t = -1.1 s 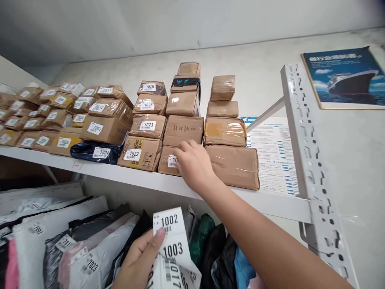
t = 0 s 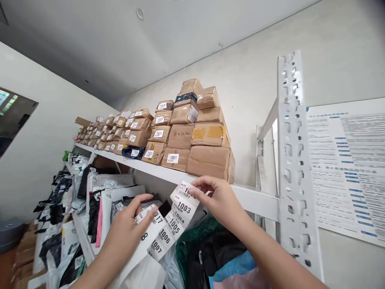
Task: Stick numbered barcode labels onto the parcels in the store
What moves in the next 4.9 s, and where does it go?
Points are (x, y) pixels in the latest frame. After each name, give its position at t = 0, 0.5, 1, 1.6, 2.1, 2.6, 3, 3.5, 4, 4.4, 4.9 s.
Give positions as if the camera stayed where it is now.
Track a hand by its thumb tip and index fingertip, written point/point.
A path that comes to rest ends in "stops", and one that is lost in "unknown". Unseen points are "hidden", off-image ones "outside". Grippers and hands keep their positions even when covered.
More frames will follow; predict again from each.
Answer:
strip of numbered barcode labels: (164, 233) (159, 201) (159, 186) (158, 185) (155, 181) (158, 181) (159, 177) (161, 176) (161, 173) (163, 176) (155, 173)
barcode label 1002: (188, 193) (169, 176) (163, 162) (179, 136) (173, 135) stops
barcode label 1003: (182, 209) (167, 192) (168, 174) (165, 160) (166, 154) (168, 153) (165, 148) (170, 142) (163, 139) (176, 115) (177, 115)
barcode label 1004: (178, 218) hidden hidden (160, 167) (160, 163) (164, 161) (166, 157) (167, 151) (162, 147) (166, 149) (156, 143)
barcode label 1005: (173, 227) hidden hidden (165, 178) (166, 174) (168, 171) (169, 167) (170, 162) (168, 157) (170, 159) (162, 153)
barcode label 1006: (164, 238) hidden hidden (165, 183) hidden hidden hidden hidden hidden (169, 169) (161, 163)
left hand: (157, 207)/(152, 199) (170, 178)/(169, 189) (167, 166)/(171, 172) (163, 165)/(169, 175) (162, 157)/(169, 159) (165, 156)/(174, 153) (163, 148)/(168, 154) (169, 153)/(173, 160) (165, 148)/(171, 151) (168, 153)/(170, 164) (159, 149)/(164, 157)
right hand: (189, 190)/(188, 190) (174, 176)/(173, 176) (170, 159)/(166, 160) (181, 135)/(180, 128) (165, 155)/(164, 154) (167, 152)/(169, 150) (166, 147)/(167, 146) (165, 112)/(170, 115) (167, 135)/(166, 136) (179, 110)/(177, 111) (173, 120)/(174, 118)

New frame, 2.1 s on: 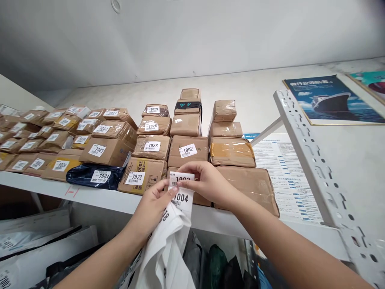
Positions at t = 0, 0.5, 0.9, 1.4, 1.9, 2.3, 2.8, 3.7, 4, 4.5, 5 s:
strip of numbered barcode labels: (171, 237) (179, 236) (176, 226) (178, 223) (175, 216) (181, 222) (169, 220) (172, 211) (177, 211) (180, 197) (167, 199)
barcode label 1003: (182, 180) (186, 178) (179, 170) (186, 161) (174, 155) (183, 122) stops
barcode label 1004: (181, 199) (189, 195) (188, 186) (187, 176) (177, 168) (186, 172) (171, 162) (177, 158) (177, 161) (178, 112) (185, 107)
barcode label 1005: (190, 217) (193, 211) (191, 202) (189, 192) (184, 184) (188, 187) (175, 179) (181, 172) (184, 175) hidden hidden
barcode label 1006: hidden hidden hidden hidden hidden (190, 206) (177, 197) hidden hidden (187, 149) (187, 176)
barcode label 1007: hidden hidden hidden hidden hidden hidden hidden hidden (192, 201) (192, 162) (183, 193)
barcode label 1008: hidden hidden hidden hidden hidden hidden hidden hidden hidden (198, 178) (178, 206)
left hand: (183, 186)/(182, 187) (191, 185)/(189, 176) (182, 171)/(179, 179) (189, 178)/(189, 187) (185, 171)/(184, 174) (187, 178)/(185, 195) (173, 172)/(176, 185) (184, 159)/(182, 162) (187, 164)/(181, 171) (186, 163)/(183, 173) (177, 162)/(178, 172)
right hand: (179, 182)/(178, 179) (185, 177)/(185, 172) (181, 168)/(183, 166) (177, 116)/(180, 122) (177, 149)/(177, 151) (186, 118)/(183, 118) (187, 128)/(185, 126) (180, 156)/(182, 153) (182, 156)/(182, 156) (183, 107)/(180, 108) (190, 99)/(188, 93)

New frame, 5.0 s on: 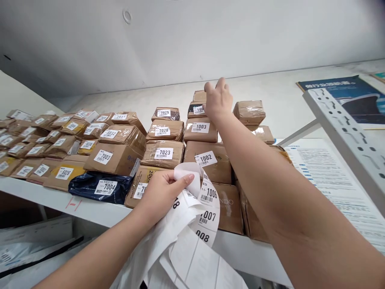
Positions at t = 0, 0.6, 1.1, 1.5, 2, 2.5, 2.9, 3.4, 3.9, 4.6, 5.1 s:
strip of numbered barcode labels: (186, 225) (183, 243) (173, 256) (188, 261) (197, 241) (187, 235) (188, 219) (187, 220) (182, 224) (213, 261) outside
barcode label 1005: hidden hidden (209, 192) (210, 183) (197, 157) (205, 95) (202, 93) (204, 92) (203, 93) (209, 92) (209, 92)
barcode label 1006: (210, 193) (213, 217) (205, 217) (215, 209) (205, 175) (193, 195) (191, 198) (189, 201) (186, 197) (212, 209) outside
barcode label 1007: (207, 217) (204, 238) (197, 236) (202, 214) (208, 192) (198, 219) (198, 227) (197, 230) (194, 226) (223, 244) outside
barcode label 1008: (202, 236) (200, 255) (192, 260) (196, 253) (201, 246) (204, 240) (204, 241) (204, 243) (203, 245) (241, 275) outside
barcode label 1009: hidden hidden (191, 277) (197, 272) (204, 266) (210, 261) hidden hidden hidden outside outside
left hand: (196, 175)/(197, 186) (184, 185)/(184, 190) (182, 192)/(185, 178) (214, 185)/(205, 191) (204, 171)/(196, 176) (191, 202)/(188, 207) (191, 201)/(189, 207) (187, 201)/(189, 206) (186, 200)/(187, 202) (211, 214)/(208, 221) outside/(293, 275)
right hand: (205, 100)/(202, 93) (196, 180)/(189, 191) (200, 188)/(208, 181) (203, 189)/(203, 175) (196, 152)/(192, 153) (213, 90)/(206, 89) (211, 88)/(205, 88) (211, 91)/(207, 86) (206, 94)/(205, 94) (203, 138)/(195, 136) outside/(325, 283)

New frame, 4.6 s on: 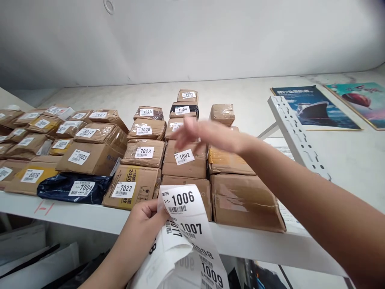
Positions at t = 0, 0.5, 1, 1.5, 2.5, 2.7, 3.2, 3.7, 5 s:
strip of numbered barcode labels: (180, 245) outside outside outside outside outside (252, 286) (247, 277) (243, 250)
barcode label 1006: (180, 200) (261, 253) (272, 262) (244, 198) (258, 200) stops
barcode label 1007: (190, 230) (259, 281) (272, 287) (242, 245) (253, 235) (243, 220) (223, 154) (226, 154) (228, 153)
barcode label 1008: (202, 253) outside outside outside (317, 285) (298, 267) (251, 203) (251, 194) (226, 133)
barcode label 1009: (211, 275) outside outside outside outside outside (256, 228) (254, 218) (239, 180)
left hand: (181, 205)/(180, 212) (261, 260)/(246, 248) (269, 262)/outside (265, 274)/outside (288, 254)/(274, 262) (267, 226)/(259, 253) (253, 214)/(234, 235) (249, 209)/(231, 223) (248, 190)/(235, 206)
right hand: (174, 138)/(171, 136) (266, 261)/(264, 250) (292, 258)/(284, 262) (247, 194)/(243, 191) (283, 245)/(272, 234) (269, 226)/(267, 227) (235, 150)/(234, 151) (241, 154)/(234, 150) (228, 128)/(227, 128)

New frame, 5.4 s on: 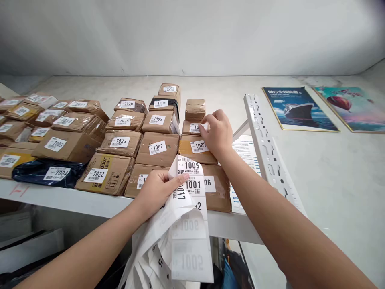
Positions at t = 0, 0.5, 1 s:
strip of numbered barcode labels: (179, 221) (176, 220) (170, 214)
barcode label 1009: (189, 166) (185, 167) (175, 160)
left hand: (191, 175)/(186, 189) (194, 173)/(191, 176) (184, 165)/(183, 167)
right hand: (204, 126)/(200, 122) (187, 169)/(190, 165) (180, 155)/(181, 153)

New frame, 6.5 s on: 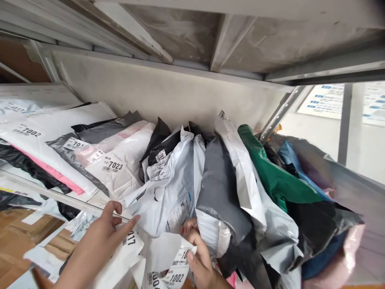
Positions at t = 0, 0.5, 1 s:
strip of numbered barcode labels: (153, 258) (128, 262) (97, 257)
dark grey mailer bag: (219, 193) (192, 197) (192, 197)
left hand: (137, 214)/(123, 213) (135, 201)/(117, 220) (129, 193)/(109, 210)
right hand: (193, 254)/(184, 254) (164, 240)/(159, 238) (140, 218)/(141, 220)

